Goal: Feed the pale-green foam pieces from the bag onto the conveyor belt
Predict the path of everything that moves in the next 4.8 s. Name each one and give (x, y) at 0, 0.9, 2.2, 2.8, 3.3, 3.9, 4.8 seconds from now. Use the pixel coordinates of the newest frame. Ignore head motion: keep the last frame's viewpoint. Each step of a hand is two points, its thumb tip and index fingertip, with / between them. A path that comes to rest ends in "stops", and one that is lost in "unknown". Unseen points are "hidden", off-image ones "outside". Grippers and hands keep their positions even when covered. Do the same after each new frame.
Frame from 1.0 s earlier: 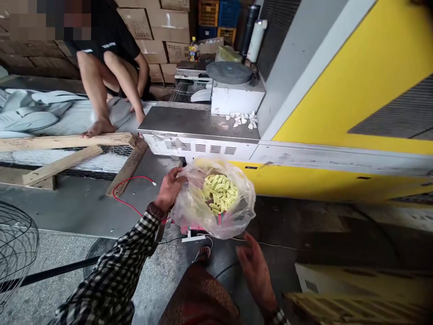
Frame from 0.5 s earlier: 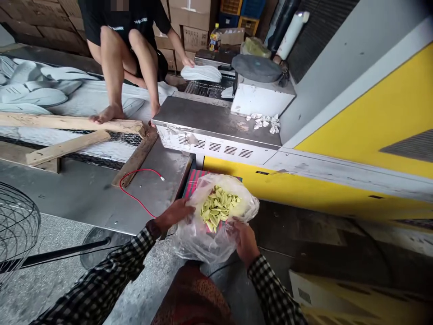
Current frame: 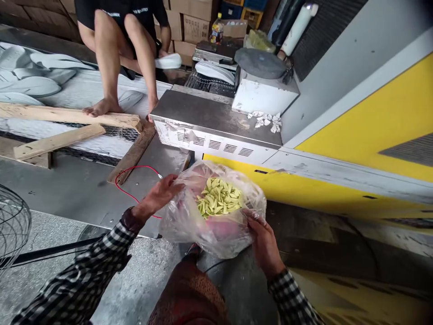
clear plastic bag of foam pieces: (214, 209) (198, 203) (199, 206) (197, 208) (205, 190) stops
handful of pale-green foam pieces: hidden hidden hidden hidden (298, 311) outside outside
left hand: (188, 186)/(185, 180) (230, 195)/(229, 194) (220, 188)/(223, 192) (220, 195)/(215, 201) outside outside outside
right hand: (249, 219)/(245, 212) (247, 216)/(241, 223) (245, 214)/(243, 223) (251, 223)/(249, 214) outside/(316, 318) outside outside

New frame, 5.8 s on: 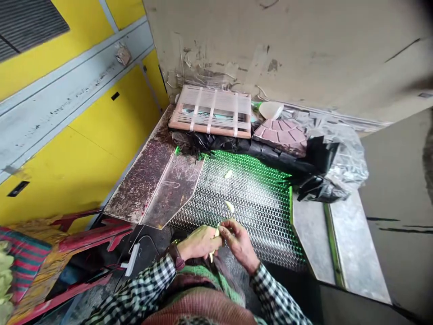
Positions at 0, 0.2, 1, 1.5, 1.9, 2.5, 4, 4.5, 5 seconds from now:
handful of pale-green foam pieces: (214, 240) (218, 245) (214, 246) (208, 241) (217, 234) (222, 235) (218, 238) (217, 233) (214, 235)
pale-green foam piece: hidden (235, 223) (243, 195) (243, 195) (243, 195) hidden hidden hidden hidden
pale-green foam piece: hidden hidden (233, 218) (236, 195) (236, 195) (236, 195) hidden hidden hidden
pale-green foam piece: hidden hidden hidden (235, 221) (238, 203) (238, 203) hidden hidden hidden
pale-green foam piece: hidden hidden hidden hidden hidden hidden hidden (235, 217) (237, 194)
left hand: (222, 238)/(216, 251) (227, 237)/(223, 247) (221, 233)/(222, 235) (209, 219)/(213, 226) (214, 211)/(220, 224) (226, 211)/(231, 219) (221, 216)/(223, 228) (222, 217)/(223, 222) (218, 220)/(220, 220)
right hand: (223, 224)/(222, 227) (234, 216)/(234, 222) (234, 222)/(234, 224) (238, 227)/(236, 224) (231, 230)/(229, 231) (230, 224)/(227, 230) (228, 229)/(226, 232) (239, 228)/(236, 225) (239, 220)/(237, 220)

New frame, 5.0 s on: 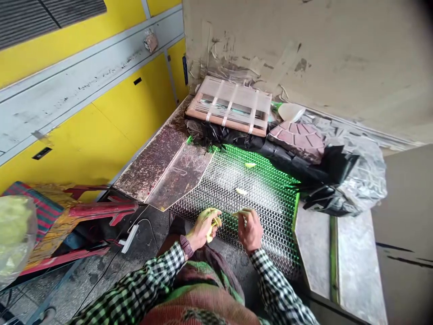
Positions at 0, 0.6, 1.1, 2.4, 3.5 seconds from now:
handful of pale-green foam pieces: (213, 225) (216, 224) (215, 216) (224, 216) (210, 217)
pale-green foam piece: (242, 213) (242, 199) (242, 199) hidden hidden
pale-green foam piece: hidden (244, 214) (241, 202) (241, 202) hidden
pale-green foam piece: hidden hidden hidden (244, 206) (255, 166)
left hand: (219, 211)/(220, 213) (220, 206)/(224, 205) (214, 200)/(219, 199) (226, 215)/(226, 205) (212, 211)/(212, 205)
right hand: (240, 215)/(237, 216) (238, 217)/(236, 220) (220, 227)/(219, 224) (234, 213)/(233, 215) (231, 195)/(232, 201)

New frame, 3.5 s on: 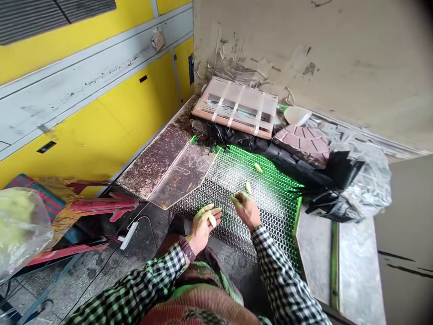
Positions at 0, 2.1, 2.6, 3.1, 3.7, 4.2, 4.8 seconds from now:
left hand: (213, 212)/(213, 205) (5, 224)/(0, 227) outside outside outside outside outside

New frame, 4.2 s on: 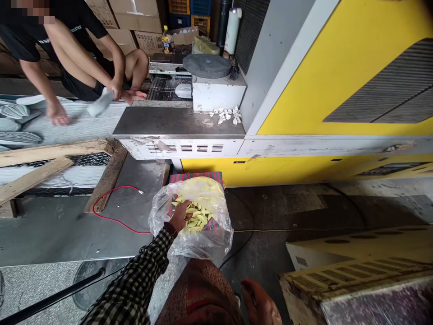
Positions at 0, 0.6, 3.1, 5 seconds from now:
handful of pale-green foam pieces: hidden (189, 215) outside outside
left hand: (194, 201)/(191, 203) (201, 210)/(200, 213) outside outside

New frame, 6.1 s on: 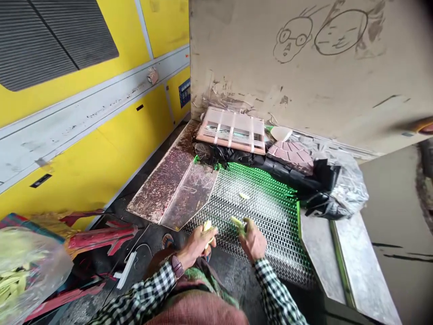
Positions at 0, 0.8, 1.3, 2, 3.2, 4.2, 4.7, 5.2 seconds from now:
handful of pale-green foam pieces: (208, 233) (203, 226) (210, 240) (203, 250) (225, 241) (223, 246) (228, 246) (226, 251)
pale-green foam piece: (237, 221) (247, 181) (247, 181) hidden hidden hidden hidden hidden
pale-green foam piece: hidden (226, 223) (232, 207) hidden hidden hidden hidden hidden
pale-green foam piece: hidden hidden (246, 222) (247, 194) (247, 194) hidden hidden hidden
pale-green foam piece: hidden hidden hidden hidden hidden (243, 230) (249, 212) (249, 212)
left hand: (218, 228)/(216, 235) (212, 222)/(209, 229) (223, 234)/(217, 240) (214, 240)/(210, 246) (230, 234)/(228, 238) (231, 235)/(226, 231) (233, 251)/(232, 235) (229, 234)/(228, 236)
right hand: (238, 221)/(240, 225) (232, 221)/(232, 225) (248, 226)/(245, 226) (234, 200)/(232, 203) (234, 232)/(234, 237) (246, 227)/(245, 231) (232, 244)/(232, 249) (244, 234)/(241, 235)

